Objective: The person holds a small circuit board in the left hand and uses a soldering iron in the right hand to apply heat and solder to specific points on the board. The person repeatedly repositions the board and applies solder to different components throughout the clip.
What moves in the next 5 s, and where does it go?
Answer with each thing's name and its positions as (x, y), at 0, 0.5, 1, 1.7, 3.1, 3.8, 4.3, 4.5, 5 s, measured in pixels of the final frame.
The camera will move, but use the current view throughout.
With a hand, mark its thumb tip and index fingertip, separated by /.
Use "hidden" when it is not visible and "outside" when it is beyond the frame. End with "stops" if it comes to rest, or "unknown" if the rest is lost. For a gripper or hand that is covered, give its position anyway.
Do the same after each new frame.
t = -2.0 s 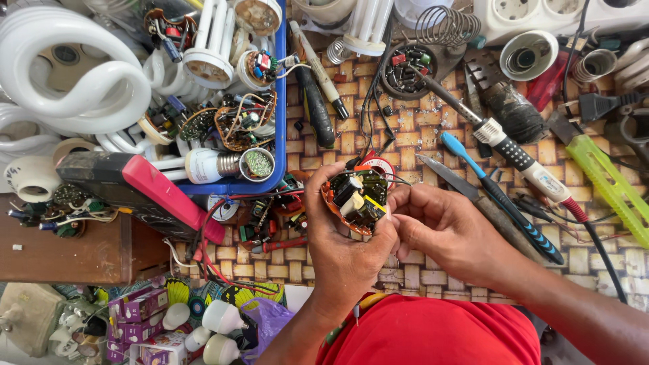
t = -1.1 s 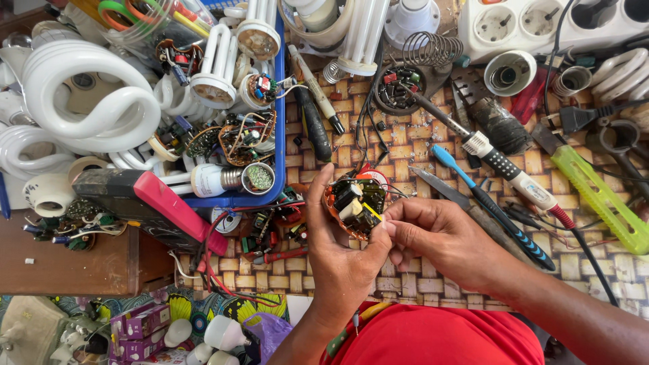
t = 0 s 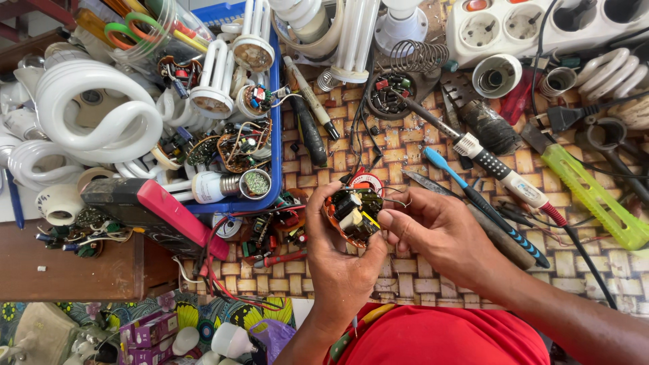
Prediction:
round circuit board with yellow transformer: (354, 214) (361, 212) (362, 211) (352, 205) (339, 189) stops
soldering iron: (471, 148) (471, 148) (471, 148) (471, 152) (479, 214) (473, 214) (471, 213) stops
left hand: (375, 234)/(338, 189) (381, 233)/(343, 188) (383, 232)/(352, 189) (379, 225)/(341, 181) (362, 207)/(324, 166) stops
right hand: (383, 216)/(375, 214) (386, 213)/(385, 221) (387, 211)/(393, 226) (493, 160)/(509, 156) (489, 234)/(507, 205) (479, 231)/(494, 205) (477, 231)/(492, 204) (476, 231)/(490, 204) (472, 229)/(484, 203)

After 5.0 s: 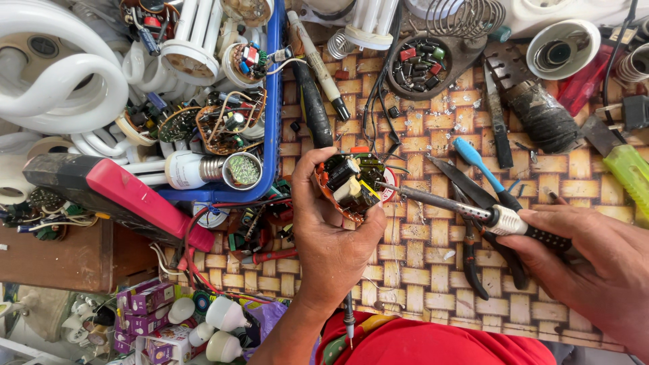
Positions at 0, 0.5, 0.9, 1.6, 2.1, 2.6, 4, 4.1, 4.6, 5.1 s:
round circuit board with yellow transformer: (351, 185) (350, 184) (351, 184) (349, 186) (348, 186) (342, 185) (332, 182) stops
soldering iron: (502, 220) (500, 222) (499, 224) (498, 224) (497, 225) (499, 221) (487, 211) stops
left hand: (375, 210)/(331, 155) (375, 211)/(332, 155) (374, 210)/(332, 154) (372, 207)/(332, 157) (373, 207)/(333, 156) (368, 206)/(323, 155) (367, 197)/(315, 157) (368, 197)/(317, 157) (365, 198)/(318, 156) (363, 200)/(318, 156)
right hand: (508, 241)/(527, 212) (507, 245)/(528, 216) (506, 247)/(527, 219) (505, 250)/(525, 219) (507, 251)/(526, 215) (510, 247)/(527, 213) (495, 234)/(514, 203) (495, 236)/(511, 201) (498, 237)/(515, 206) (494, 229)/(517, 208)

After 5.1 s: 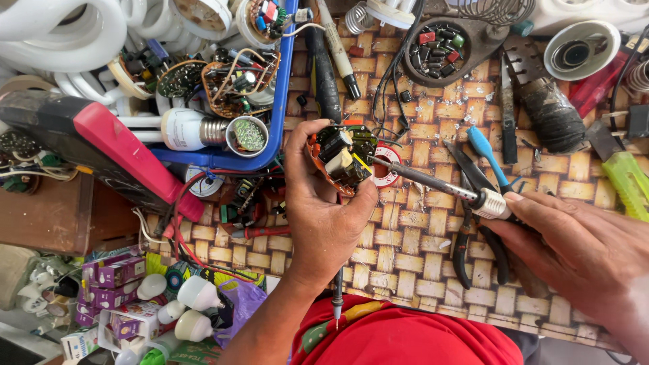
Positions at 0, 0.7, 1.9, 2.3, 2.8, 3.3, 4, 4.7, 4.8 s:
round circuit board with yellow transformer: (342, 158) (344, 156) (348, 158) (348, 158) (347, 158) (348, 160) (354, 168) stops
soldering iron: (489, 203) (489, 203) (493, 205) (493, 205) (496, 204) (494, 203) (503, 207) stops
left hand: (367, 182)/(327, 130) (371, 181)/(330, 129) (372, 182)/(332, 129) (376, 183)/(333, 128) (375, 181)/(334, 129) (375, 182)/(335, 128) (378, 188)/(340, 134) stops
right hand: (491, 223)/(518, 203) (492, 220)/(518, 205) (494, 221)/(523, 201) (493, 219)/(524, 199) (496, 218)/(527, 197) (499, 220)/(520, 203) (509, 231)/(530, 200) stops

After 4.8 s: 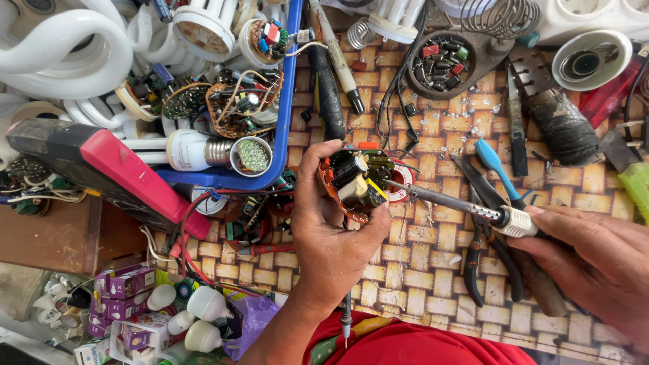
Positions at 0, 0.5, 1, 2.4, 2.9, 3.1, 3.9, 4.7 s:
left hand: (383, 205)/(341, 151) (382, 206)/(341, 148) (384, 204)/(341, 146) (388, 205)/(346, 149) (387, 204)/(342, 148) (390, 202)/(345, 149) (393, 198)/(344, 147) (398, 199)/(341, 148)
right hand: (515, 246)/(535, 212) (514, 246)/(538, 218) (513, 242)/(535, 214) (514, 233)/(538, 208) (511, 237)/(538, 209) (512, 239)/(538, 209) (514, 235)/(547, 212) (517, 232)/(548, 206)

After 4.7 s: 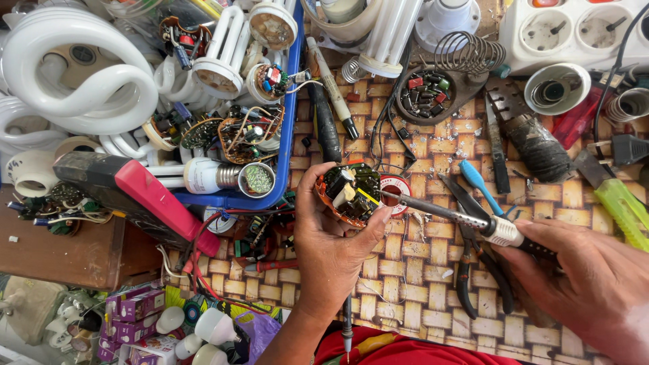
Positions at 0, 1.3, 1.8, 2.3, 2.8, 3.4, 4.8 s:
round circuit board with yellow transformer: (349, 194) (355, 197) (354, 166) (365, 167) stops
soldering iron: (499, 231) (511, 227) (511, 200) (515, 207) (515, 208) (520, 206) (522, 206)
left hand: (387, 216)/(335, 170) (398, 223)/(340, 168) (395, 195)/(343, 138) (401, 202)/(351, 142) (401, 200)/(352, 140) (401, 196)/(356, 143) (402, 193)/(355, 140)
right hand: (502, 246)/(527, 220) (519, 247)/(536, 223) (516, 217)/(536, 198) (522, 229)/(537, 206) (522, 228)/(539, 201) (526, 226)/(547, 197) (526, 231)/(539, 199)

